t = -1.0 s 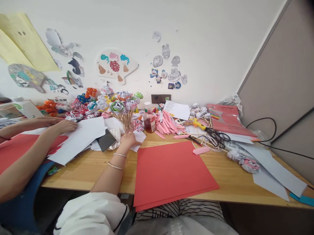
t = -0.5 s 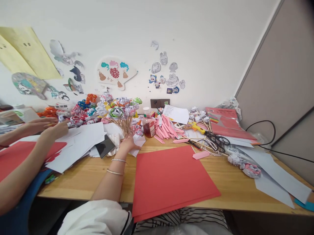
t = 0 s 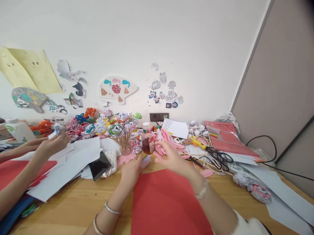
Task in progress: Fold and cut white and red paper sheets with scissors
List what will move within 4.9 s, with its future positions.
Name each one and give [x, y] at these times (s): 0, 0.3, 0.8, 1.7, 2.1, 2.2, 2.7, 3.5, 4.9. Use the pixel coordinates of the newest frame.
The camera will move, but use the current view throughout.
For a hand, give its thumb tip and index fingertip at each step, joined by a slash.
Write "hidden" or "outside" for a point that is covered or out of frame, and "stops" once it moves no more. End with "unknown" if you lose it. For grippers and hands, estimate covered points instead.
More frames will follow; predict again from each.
small stack of folded white paper: [146, 161] [140, 164] [138, 165] [134, 156] [132, 157] [135, 157] [131, 159] stops
red paper sheet: [167, 204] [167, 204] [167, 204] [167, 204] [167, 204] [167, 204] [171, 197] [178, 209] [174, 211]
folded pink paper piece: [207, 173] [207, 173] [207, 173] [207, 173] [207, 173] [207, 173] [200, 174] [232, 185] [232, 185]
left hand: [141, 167]/[144, 157] [138, 167]/[136, 157] [130, 161]/[131, 158] [130, 160]/[131, 154] [132, 163]/[134, 162] [132, 162]/[135, 159] [173, 225]/[181, 207] outside/[185, 224] [189, 202]/[189, 202]
right hand: [151, 165]/[150, 150] [146, 167]/[143, 158] [143, 158]/[143, 157] [132, 157]/[133, 153] [136, 159]/[136, 152] [139, 158]/[139, 149] [205, 180]/[198, 174] [220, 193]/[208, 197] [192, 222]/[192, 193]

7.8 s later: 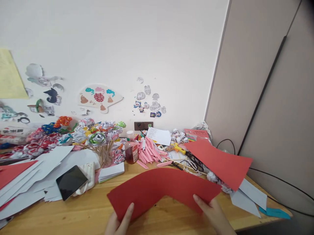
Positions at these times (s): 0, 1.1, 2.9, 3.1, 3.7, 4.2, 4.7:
red paper sheet: [163, 185] [172, 190] [163, 202] [171, 176] [174, 196] [168, 203] [163, 189]
left hand: [133, 204]/[135, 201] [141, 200]/[141, 195] unknown
right hand: [195, 193]/[192, 186] [204, 193]/[199, 185] [204, 213]/[195, 208] [198, 174]/[191, 169] [197, 223]/[190, 217] [187, 212]/[185, 215] [164, 184]/[165, 184]

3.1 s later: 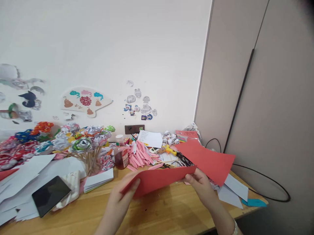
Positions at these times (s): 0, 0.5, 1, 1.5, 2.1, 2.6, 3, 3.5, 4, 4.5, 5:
red paper sheet: [159, 179] [165, 199] [158, 207] [154, 193] stops
left hand: [139, 181]/[144, 174] outside/[145, 220] outside/[146, 225] outside/[154, 216] outside/[151, 217] outside/[150, 214] outside/[149, 215] outside/[148, 214] outside/[148, 214] outside/[144, 218] outside/[144, 220]
right hand: [186, 175]/[179, 170] [186, 224]/[179, 218] [177, 214]/[174, 217] [155, 188]/[156, 188] [151, 182]/[152, 185] [152, 181]/[153, 184] stops

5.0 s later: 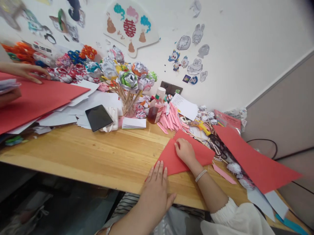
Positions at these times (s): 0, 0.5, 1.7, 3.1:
red paper sheet: [177, 155] [178, 155] [180, 154] [184, 155]
left hand: [172, 193]/[166, 169] [171, 193]/[166, 169] [173, 199]/[169, 171] [154, 183]/[157, 164]
right hand: [176, 143]/[177, 145] [178, 143]/[178, 146] [176, 142]/[178, 144] [192, 147]/[186, 144]

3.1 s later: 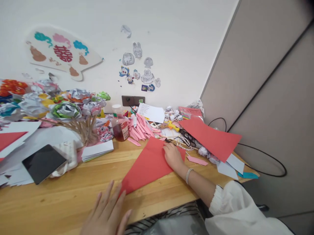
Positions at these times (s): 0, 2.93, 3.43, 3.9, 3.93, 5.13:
red paper sheet: [151, 164] [138, 181] [138, 181] [138, 181] [138, 181] [138, 175]
black and red scissors: [189, 138] [190, 126] [213, 136] [165, 178] [166, 178] [152, 171]
right hand: [166, 150]/[162, 149] [196, 113]/[198, 115] [254, 134]/[236, 133] [181, 200]/[166, 192] [180, 201]/[164, 192] [157, 184]/[153, 171]

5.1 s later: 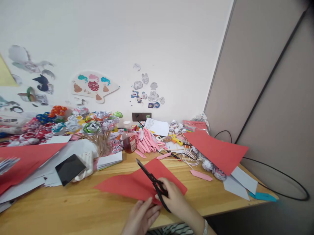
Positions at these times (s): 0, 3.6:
red paper sheet: [141, 184] [99, 180]
left hand: [153, 198]/[151, 199] [133, 180]/[138, 199]

